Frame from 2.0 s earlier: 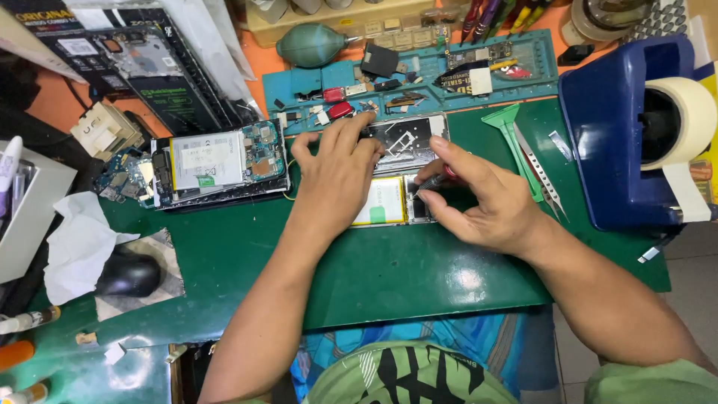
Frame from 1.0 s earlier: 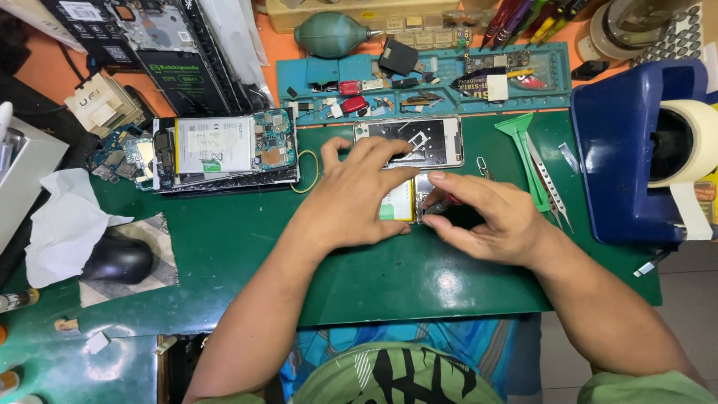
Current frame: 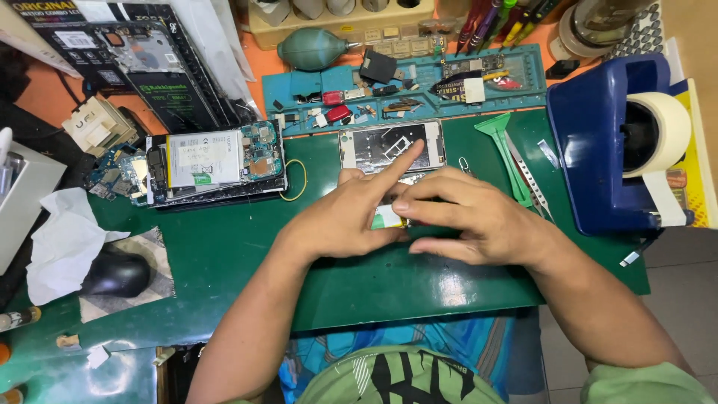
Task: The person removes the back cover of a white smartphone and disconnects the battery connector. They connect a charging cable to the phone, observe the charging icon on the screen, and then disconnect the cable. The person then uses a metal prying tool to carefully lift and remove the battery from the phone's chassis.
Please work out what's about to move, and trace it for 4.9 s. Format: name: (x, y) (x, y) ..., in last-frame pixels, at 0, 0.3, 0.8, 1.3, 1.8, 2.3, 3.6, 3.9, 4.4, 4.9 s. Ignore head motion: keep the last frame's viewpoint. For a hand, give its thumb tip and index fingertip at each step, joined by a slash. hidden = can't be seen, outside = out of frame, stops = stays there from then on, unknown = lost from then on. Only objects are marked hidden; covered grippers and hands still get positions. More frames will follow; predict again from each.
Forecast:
white smartphone with exposed battery: (385, 213) (386, 210) (382, 205) (387, 204) (380, 201) (382, 201) (391, 205) (391, 210) (378, 200) (387, 199)
red-capped precision screwdriver: (415, 211) (419, 212) (424, 215) (422, 211) (420, 208) (432, 195) hidden hidden hidden (523, 150)
left hand: (404, 238)/(417, 148) (391, 249)/(416, 167) (399, 238)/(420, 166) (424, 228)/(417, 132) (394, 214)/(404, 130) (393, 219)/(412, 154) (393, 231)/(380, 205) (394, 246)/(383, 208) (387, 207)/(382, 181) (402, 201)/(406, 129)
right hand: (410, 242)/(396, 210) (416, 239)/(405, 201) (426, 222)/(405, 208) (414, 218)/(410, 189) (412, 225)/(405, 183) (420, 211)/(417, 167) (520, 159)/(516, 109) (518, 159)/(515, 114) (476, 142)/(472, 132) (424, 160)/(420, 157)

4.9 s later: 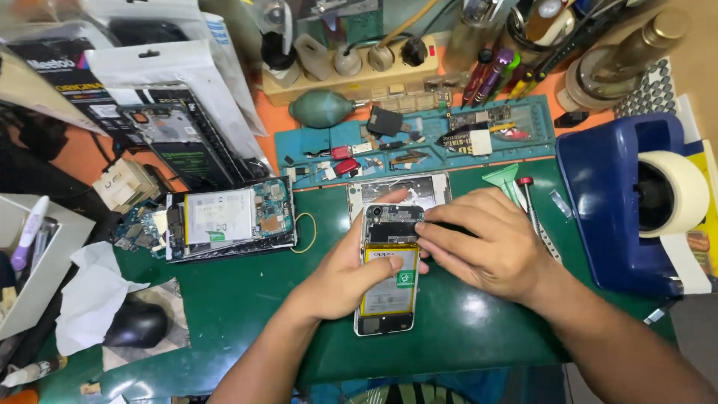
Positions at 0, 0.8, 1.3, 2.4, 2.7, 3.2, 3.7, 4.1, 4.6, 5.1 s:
white smartphone with exposed battery: (389, 270) (396, 270) (382, 262) (392, 274) (393, 278) (387, 292) (375, 250) (350, 224) (354, 235) (340, 225)
braided multi-head charging cable: (660, 312) (660, 312) (660, 312) (660, 312) (660, 312) (660, 312) (660, 312) (672, 310) outside (611, 390)
left hand: (405, 273)/(408, 199) (396, 267)/(406, 202) (388, 265)/(396, 191) (399, 278)/(411, 202) (397, 283)/(414, 209) (393, 298)/(412, 211) (381, 249)/(391, 221) (340, 214)/(348, 199) (350, 234)/(357, 197) (330, 231)/(338, 183)
right hand: (424, 239)/(420, 234) (419, 234)/(426, 231) (447, 222)/(447, 228) (419, 259)/(419, 253) (424, 267)/(422, 256) (524, 317)/(497, 282) outside (690, 304)/(690, 294) outside (475, 288)/(490, 279)

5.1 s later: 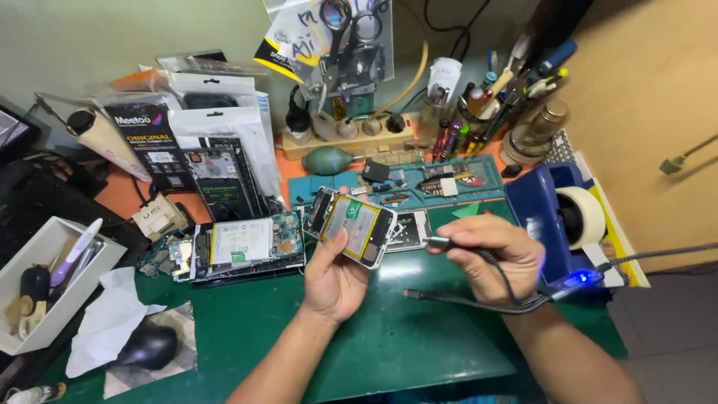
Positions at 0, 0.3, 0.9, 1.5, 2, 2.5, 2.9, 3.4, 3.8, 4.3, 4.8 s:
white smartphone with exposed battery: (351, 227) (349, 227) (355, 224) (352, 226) (350, 234) (357, 237) (358, 236) (358, 237) (359, 237) (364, 230) (396, 228)
braided multi-head charging cable: (538, 301) (521, 291) (513, 274) (509, 234) (509, 241) (508, 244) (512, 252) (511, 252) (511, 252) (512, 242) (519, 213)
left hand: (345, 228)/(350, 197) (351, 238)/(340, 204) (360, 231)/(350, 196) (367, 239)/(337, 193) (376, 246)/(338, 199) (380, 249)/(343, 204) (381, 250)/(348, 202) (380, 252)/(348, 202) (379, 252)/(347, 203) (382, 256)/(344, 194) (364, 252)/(336, 192)
right hand: (450, 252)/(458, 242) (433, 248)/(438, 237) (430, 240)/(430, 235) (431, 233)/(438, 236) (425, 236)/(431, 238) (420, 235)/(424, 237) (414, 249)/(421, 247) (413, 246)/(421, 245) (414, 246)/(421, 247) (420, 246)/(423, 206) (433, 240)/(439, 220)

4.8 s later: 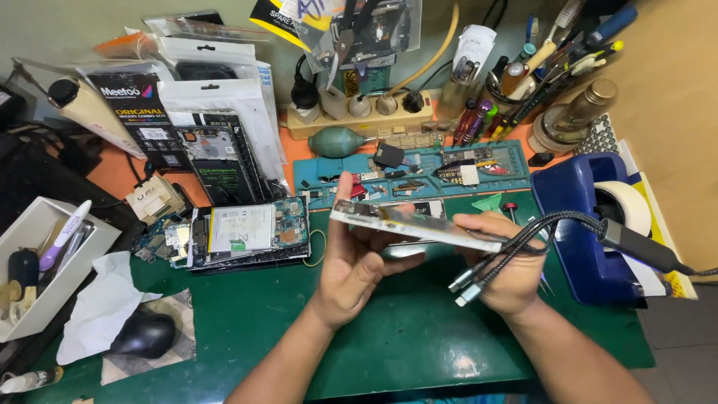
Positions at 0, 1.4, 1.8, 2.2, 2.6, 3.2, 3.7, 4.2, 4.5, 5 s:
white smartphone with exposed battery: (413, 227) (414, 211) stops
left hand: (377, 256)/(346, 183) (367, 236)/(373, 225) (367, 235)/(373, 225) (367, 235)/(375, 224) (367, 234)/(374, 221) (366, 235)/(374, 226) (366, 233)/(374, 225) (366, 235)/(374, 226) (366, 234)/(374, 226) (361, 245)/(339, 180)
right hand: (454, 240)/(462, 218) (466, 221)/(469, 249) (466, 220)/(469, 249) (465, 221)/(469, 251) (466, 222)/(469, 250) (465, 222)/(468, 251) (466, 221)/(466, 250) (464, 222)/(468, 250) (464, 221)/(468, 251) (451, 235)/(451, 226)

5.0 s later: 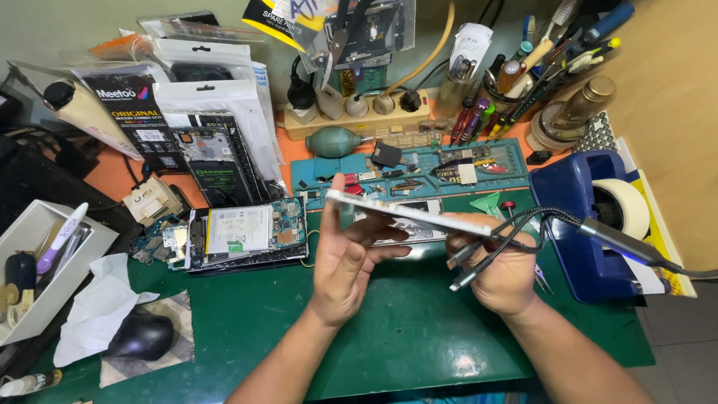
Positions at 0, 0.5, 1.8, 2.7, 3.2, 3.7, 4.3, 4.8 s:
white smartphone with exposed battery: (409, 215) (383, 253) (420, 282) (395, 232) stops
braided multi-head charging cable: (558, 214) (547, 216) (552, 262) (562, 229) (556, 228) stops
left hand: (357, 246)/(335, 180) (366, 306)/(343, 208) (411, 331)/(404, 225) (349, 243)/(342, 227) (355, 242)/(349, 220) (358, 247)/(352, 227) (357, 241)/(351, 221) (357, 242)/(351, 218)
right hand: (448, 234)/(448, 226) (444, 277)/(422, 244) (410, 322)/(415, 264) (444, 251)/(476, 217) (440, 251)/(468, 214) stops

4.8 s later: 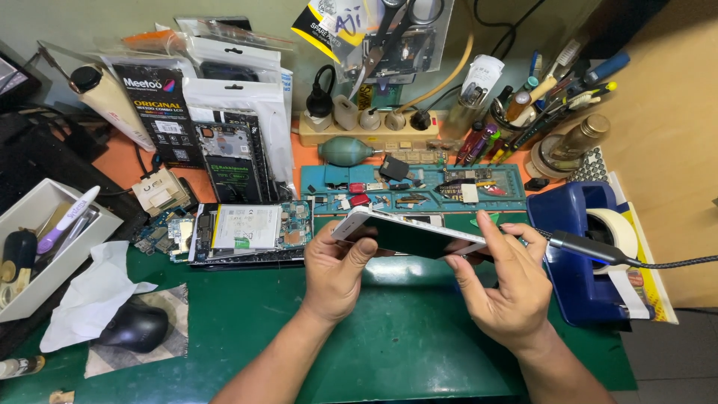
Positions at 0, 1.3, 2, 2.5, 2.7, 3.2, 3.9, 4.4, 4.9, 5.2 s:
left hand: (372, 243)/(367, 221) (374, 227)/(367, 220) stops
right hand: (450, 256)/(483, 219) (427, 267)/(464, 214) stops

